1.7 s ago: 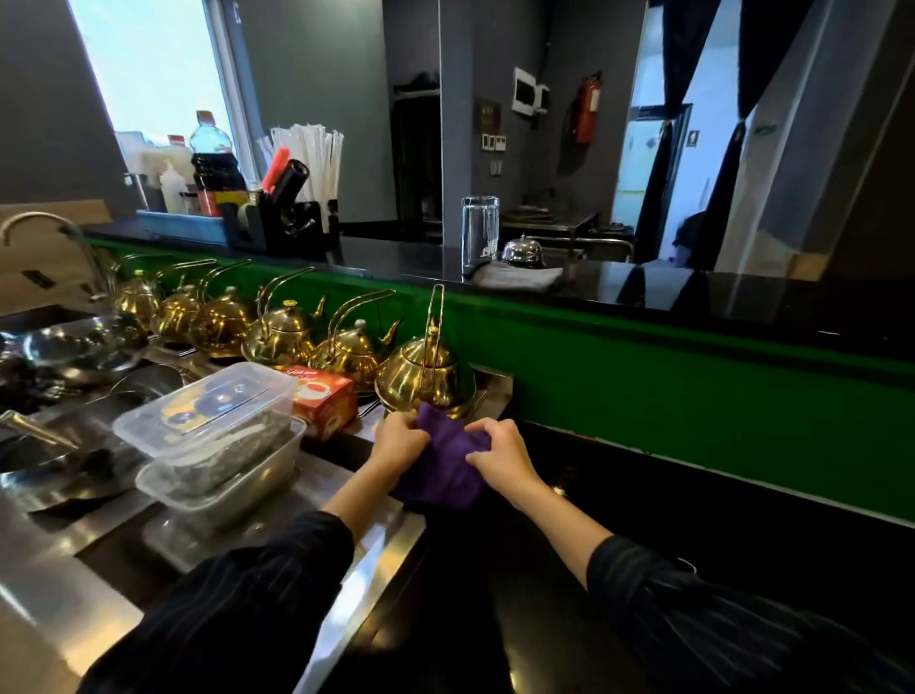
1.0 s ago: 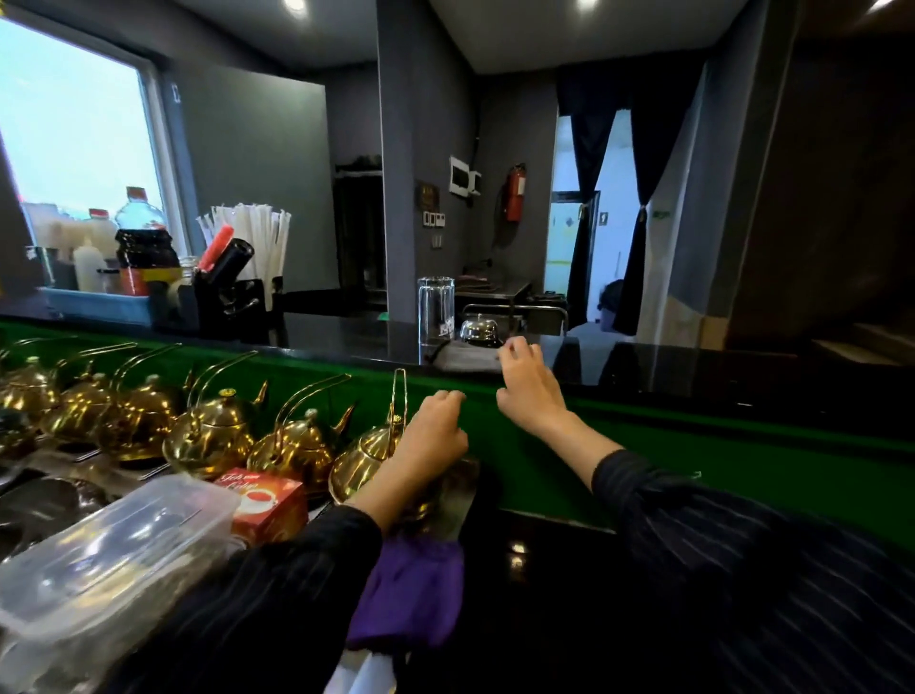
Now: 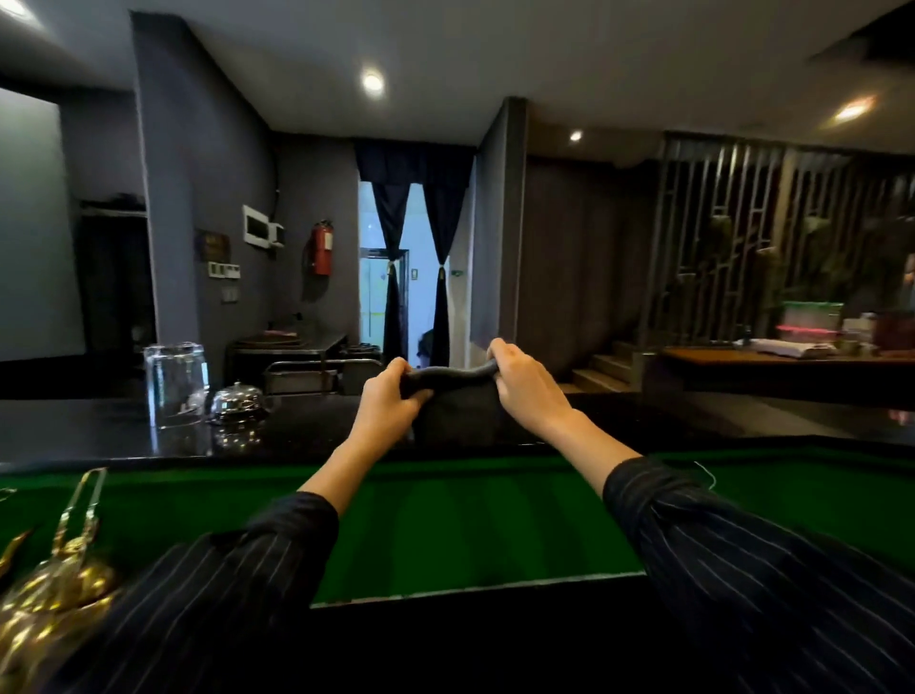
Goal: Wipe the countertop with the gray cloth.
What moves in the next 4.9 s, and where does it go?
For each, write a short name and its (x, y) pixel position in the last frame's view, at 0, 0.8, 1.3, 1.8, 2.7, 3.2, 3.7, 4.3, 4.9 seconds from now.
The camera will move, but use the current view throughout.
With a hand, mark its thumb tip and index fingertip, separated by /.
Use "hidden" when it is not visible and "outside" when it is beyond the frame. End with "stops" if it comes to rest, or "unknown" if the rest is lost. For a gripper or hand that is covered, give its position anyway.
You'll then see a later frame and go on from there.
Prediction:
gray cloth: (452, 376) (651, 434) (599, 419) (640, 415) (628, 425) (508, 401) (532, 400) (565, 412) (570, 422)
left hand: (426, 394)/(415, 384) (639, 410)/(629, 379) (585, 417)/(573, 407) (591, 416)/(588, 415) (599, 427)/(585, 417) (593, 445)/(571, 413) (590, 444)/(555, 416) (497, 443)/(465, 421) (442, 450)/(442, 422)
right hand: (502, 371)/(493, 369) (641, 410)/(634, 393) (587, 409)/(579, 397) (612, 406)/(623, 394) (618, 417)/(609, 402) (497, 411)/(495, 395) (517, 406)/(523, 394) (544, 402)/(569, 392) (543, 426)/(555, 412)

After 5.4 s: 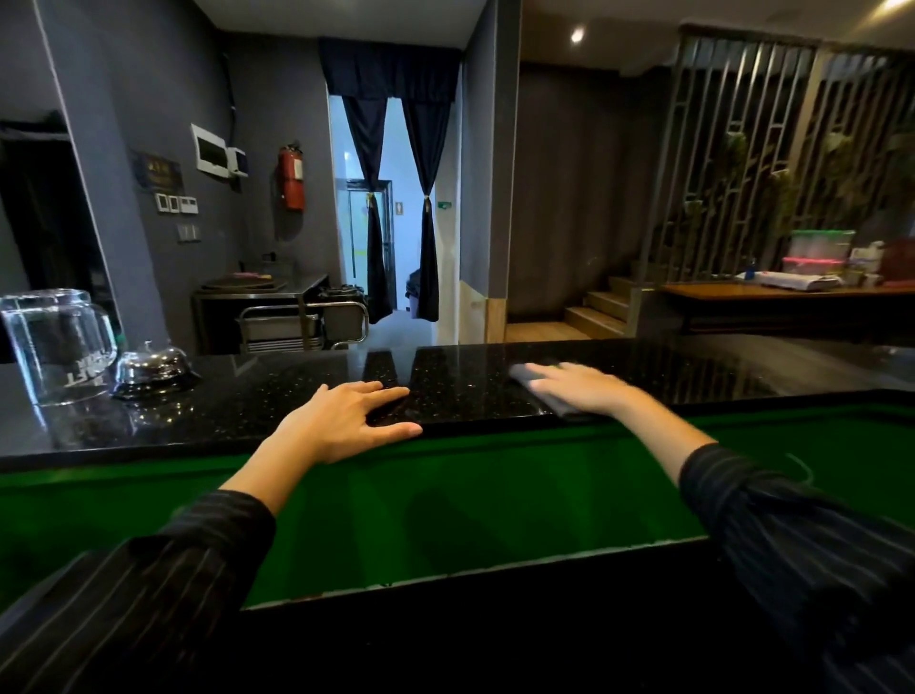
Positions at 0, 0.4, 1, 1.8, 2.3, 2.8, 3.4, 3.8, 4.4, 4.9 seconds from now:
gray cloth: (555, 393) (521, 400) (441, 380) (308, 369) (292, 369) (418, 375) (242, 408) (190, 427) (220, 432) (565, 410)
left hand: (415, 425)/(406, 387) (417, 425)/(409, 389) (416, 426)/(397, 384) (353, 435)/(345, 383) (348, 430)/(332, 389) (222, 495)/(220, 423) (174, 530)/(179, 418) (95, 550)/(76, 431) (144, 515)/(105, 414) (338, 493)/(323, 401)
right hand: (527, 383)/(530, 365) (479, 389)/(488, 369) (403, 380)/(411, 363) (281, 379)/(284, 363) (256, 385)/(268, 364) (390, 371)/(402, 356) (217, 408)/(209, 398) (138, 424)/(138, 406) (136, 443)/(139, 422) (534, 388)/(531, 382)

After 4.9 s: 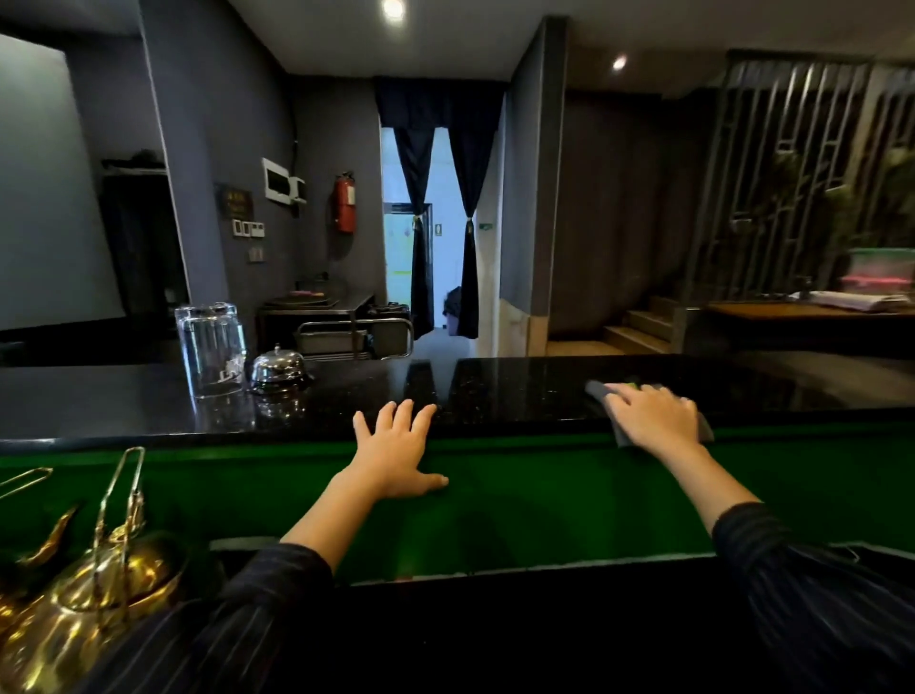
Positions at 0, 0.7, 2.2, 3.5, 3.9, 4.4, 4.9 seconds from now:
gray cloth: (643, 415) (580, 402) (383, 414) (424, 368) (516, 382) (457, 397) (508, 409)
left hand: (448, 478)/(430, 399) (435, 484)/(423, 398) (443, 408)/(428, 395) (470, 368)/(450, 364) (549, 388)/(554, 374) (502, 392)/(500, 379) (554, 395)/(545, 384)
right hand: (615, 394)/(608, 389) (550, 392)/(549, 377) (481, 396)/(485, 388) (562, 375)/(563, 392) (594, 372)/(578, 375) (652, 380)/(646, 387) (663, 386)/(644, 387)

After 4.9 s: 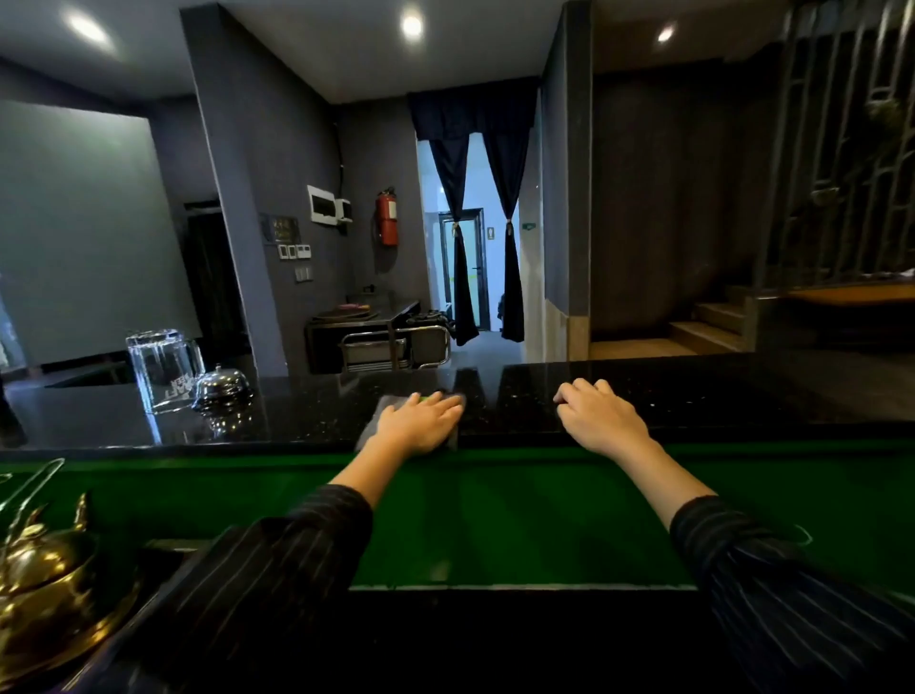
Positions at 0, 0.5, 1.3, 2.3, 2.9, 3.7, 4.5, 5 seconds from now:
gray cloth: (405, 424) (498, 404) (493, 375) (613, 372) (449, 402) (422, 415) (610, 375) (744, 394)
left hand: (449, 409)/(455, 396) (551, 400)/(544, 384) (539, 375)/(517, 371) (650, 388)/(651, 372) (494, 392)/(490, 379) (478, 401)/(474, 385) (668, 369)/(651, 357) (790, 397)/(792, 382)
right hand: (564, 398)/(555, 399) (568, 402)/(558, 396) (628, 385)/(626, 388) (709, 388)/(697, 395) (717, 389)/(709, 398) (727, 393)/(713, 403) (795, 390)/(790, 386) (827, 386)/(803, 382)

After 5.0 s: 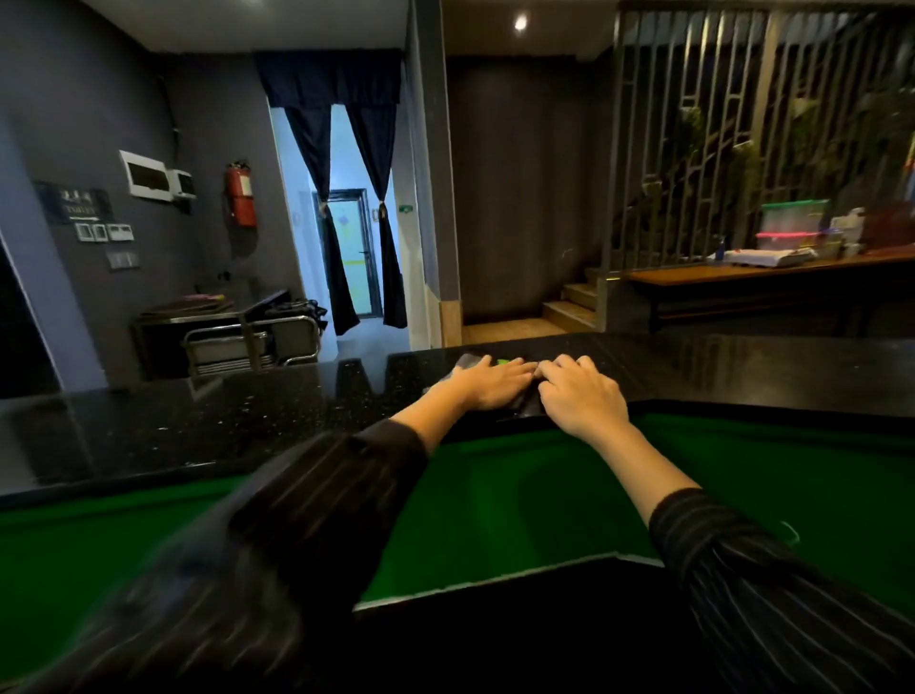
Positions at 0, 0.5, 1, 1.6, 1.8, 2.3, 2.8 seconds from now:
gray cloth: (489, 386) (384, 390) (474, 412) (74, 479) outside outside outside
left hand: (523, 388)/(534, 370) (452, 382)/(447, 368) (499, 446)/(535, 393) (58, 474)/(45, 451) outside outside outside
right hand: (547, 375)/(538, 370) (554, 374)/(539, 359) (543, 360)/(519, 368) (113, 429)/(131, 413) outside outside outside

